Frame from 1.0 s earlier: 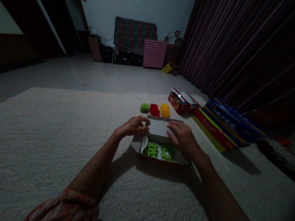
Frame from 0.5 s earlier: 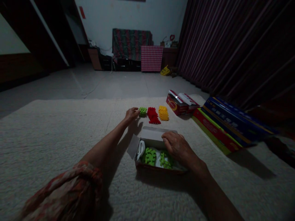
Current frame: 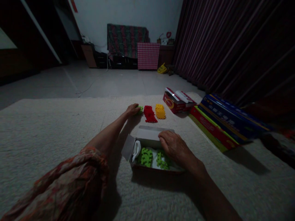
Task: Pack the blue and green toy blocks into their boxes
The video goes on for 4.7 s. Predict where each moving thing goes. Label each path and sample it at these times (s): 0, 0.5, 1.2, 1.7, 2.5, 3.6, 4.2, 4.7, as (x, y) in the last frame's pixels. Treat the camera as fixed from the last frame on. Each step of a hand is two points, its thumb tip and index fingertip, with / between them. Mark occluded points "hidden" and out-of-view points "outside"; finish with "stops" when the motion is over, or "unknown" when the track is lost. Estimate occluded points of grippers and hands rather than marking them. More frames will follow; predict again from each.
small stack of green toy blocks: (141, 110) (139, 112) (137, 113) (136, 113) (145, 137) (150, 141) (152, 143) (150, 140)
left hand: (140, 109)/(139, 106) (138, 111)/(138, 106) (136, 116)/(137, 111) (136, 115)/(136, 108) (148, 140)/(149, 122) (150, 142)/(154, 135) (150, 143)/(154, 135) (149, 139)/(150, 131)
right hand: (161, 138)/(158, 141) (161, 138)/(158, 141) (161, 138)/(158, 141) (162, 138)/(159, 141) (152, 150)/(149, 127) (151, 151)/(149, 132) (155, 150)/(148, 134) (169, 161)/(162, 146)

